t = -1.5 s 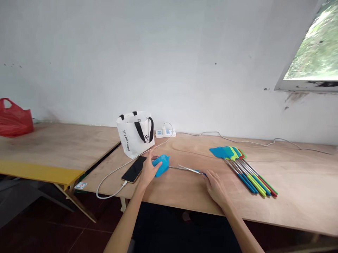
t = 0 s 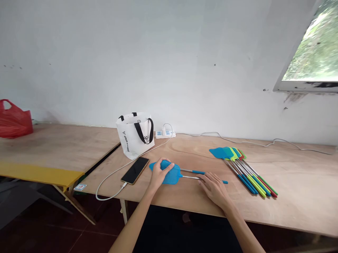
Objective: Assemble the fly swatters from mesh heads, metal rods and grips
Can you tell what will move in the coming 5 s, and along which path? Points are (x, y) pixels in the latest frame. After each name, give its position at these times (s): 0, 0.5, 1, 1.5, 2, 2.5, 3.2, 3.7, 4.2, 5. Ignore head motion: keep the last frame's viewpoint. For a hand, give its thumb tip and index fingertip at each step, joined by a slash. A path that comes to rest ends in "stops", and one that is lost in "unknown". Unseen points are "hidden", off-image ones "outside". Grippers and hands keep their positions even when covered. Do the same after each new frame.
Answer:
blue mesh swatter head: (171, 174) (178, 178) (178, 178) (175, 178) (178, 177) (176, 177) (161, 181) stops
blue mesh swatter head: (153, 167) (153, 167) (153, 167) (153, 167) (153, 167) (153, 167) (162, 166) stops
telescopic metal rod with blue grip: (203, 179) (206, 187) (208, 187) (201, 184) (201, 184) (201, 184) (193, 184) stops
left hand: (174, 164)/(170, 163) (182, 169)/(178, 169) (179, 168)/(177, 168) (177, 174)/(177, 170) (183, 180)/(182, 183) (181, 179)/(182, 182) (159, 168)/(159, 165) (162, 169)/(159, 165) (163, 169)/(160, 164) (165, 169)/(161, 163)
right hand: (201, 181)/(196, 178) (194, 185)/(190, 184) (193, 184)/(190, 183) (193, 183)/(191, 182) (194, 183)/(191, 183) (195, 182)/(191, 180) (206, 176)/(205, 176) (208, 172)/(206, 172) stops

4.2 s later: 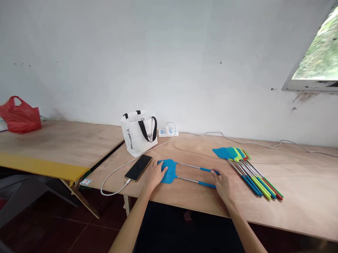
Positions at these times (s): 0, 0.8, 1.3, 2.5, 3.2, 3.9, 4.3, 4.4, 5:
blue mesh swatter head: (168, 164) (168, 164) (168, 164) (165, 157) (165, 153) (168, 155) (172, 156) (173, 156) (171, 154)
telescopic metal rod with blue grip: (199, 168) (198, 169) (199, 169) (199, 167) (204, 164) (212, 167) (213, 166) (212, 166) (211, 165)
left hand: (166, 167)/(163, 162) (168, 167)/(163, 161) (168, 165)/(165, 158) (165, 161)/(162, 154) (163, 155)/(157, 145) (163, 153)/(163, 154) (166, 155)/(165, 157) (167, 156)/(166, 157) (166, 155)/(163, 155)
right hand: (213, 171)/(211, 172) (213, 171)/(212, 172) (214, 170)/(212, 172) (215, 170)/(212, 170) (220, 169)/(218, 167) (228, 169)/(224, 166) (228, 169)/(224, 166) (228, 169)/(224, 166) (224, 169)/(222, 170)

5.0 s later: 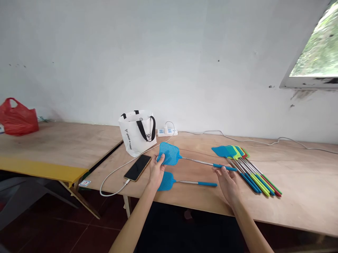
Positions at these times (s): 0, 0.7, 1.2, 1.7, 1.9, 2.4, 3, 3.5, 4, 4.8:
blue mesh swatter head: (170, 154) (167, 155) (183, 168) (182, 171) (179, 169) (164, 172) (170, 165) stops
telescopic metal rod with blue grip: (196, 183) (196, 183) (196, 183) (196, 183) (196, 183) (196, 183) (200, 176) stops
telescopic metal rod with blue grip: (210, 164) (204, 166) (220, 182) (219, 183) (214, 180) (198, 176) (201, 171) stops
left hand: (165, 154)/(162, 155) (165, 154)/(163, 150) (185, 170)/(180, 169) (185, 175)/(180, 175) (182, 173)/(178, 170) (164, 175)/(161, 167) (167, 166)/(165, 157) (170, 168)/(168, 161) stops
right hand: (223, 168)/(221, 168) (210, 170)/(210, 168) (203, 177)/(201, 175) (202, 179)/(199, 179) (200, 178)/(196, 175) (202, 176)/(203, 178) (206, 177)/(199, 173) (213, 179)/(213, 167) (212, 177)/(216, 168) (214, 175)/(216, 175)

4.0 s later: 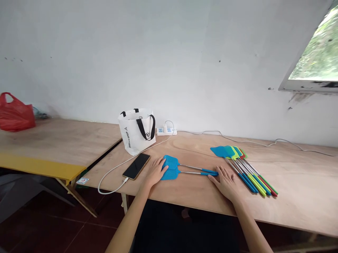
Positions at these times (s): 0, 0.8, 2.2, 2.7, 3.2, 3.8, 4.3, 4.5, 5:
blue mesh swatter head: (171, 162) (171, 162) (171, 162) (171, 162) (169, 162) (162, 149) (169, 161) (151, 154) (121, 148)
telescopic metal rod with blue grip: (200, 169) (201, 168) (200, 165) (200, 165) (199, 166) (200, 162) (203, 182) (200, 176) (194, 163)
left hand: (167, 166)/(167, 160) (168, 167)/(166, 161) (168, 166)/(166, 159) (168, 167)/(166, 159) (168, 165)/(165, 157) (166, 154)/(163, 148) (189, 168)/(195, 176) (171, 158)/(176, 165) (138, 147)/(145, 153)
right hand: (210, 176)/(215, 167) (212, 174)/(214, 174) (210, 176)/(214, 166) (210, 176)/(213, 166) (214, 172)/(215, 168) (216, 167)/(215, 167) (195, 180)/(190, 178) (200, 177)/(200, 181) (221, 173)/(223, 175)

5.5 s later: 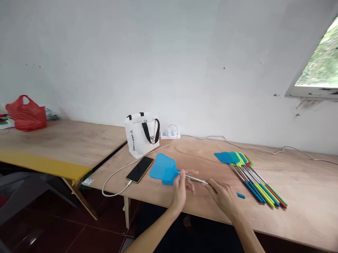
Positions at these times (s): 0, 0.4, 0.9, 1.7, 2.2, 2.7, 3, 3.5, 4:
blue mesh swatter head: (163, 167) (171, 166) (121, 151) (151, 163) (164, 158) (150, 156) (129, 151) (161, 165) (168, 161)
telescopic metal rod with blue grip: (211, 184) (207, 188) (198, 168) (206, 180) (198, 187) (198, 181) (197, 169) (202, 181) (200, 187)
left hand: (184, 169)/(193, 172) (191, 174)/(200, 181) (143, 149)/(148, 158) (181, 167)/(189, 165) (189, 170)/(198, 170) (171, 160)/(172, 170) (150, 150)/(152, 160) (183, 166)/(193, 172) (191, 173)/(202, 180)
right hand: (207, 184)/(207, 186) (199, 185)/(195, 184) (233, 178)/(231, 178) (208, 183)/(205, 185) (196, 186)/(192, 185) (199, 182)/(199, 187) (220, 177)/(214, 180) (202, 182)/(202, 186) (195, 183)/(192, 184)

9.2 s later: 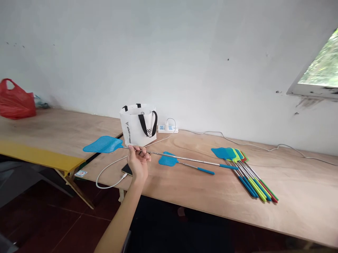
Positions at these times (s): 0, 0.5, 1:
blue mesh swatter head: (104, 145) (106, 144) (114, 144)
telescopic metal rod with blue grip: (182, 158) (187, 161) (189, 164)
left hand: (129, 143)/(138, 150) (131, 143)/(140, 151) (140, 146)/(147, 153)

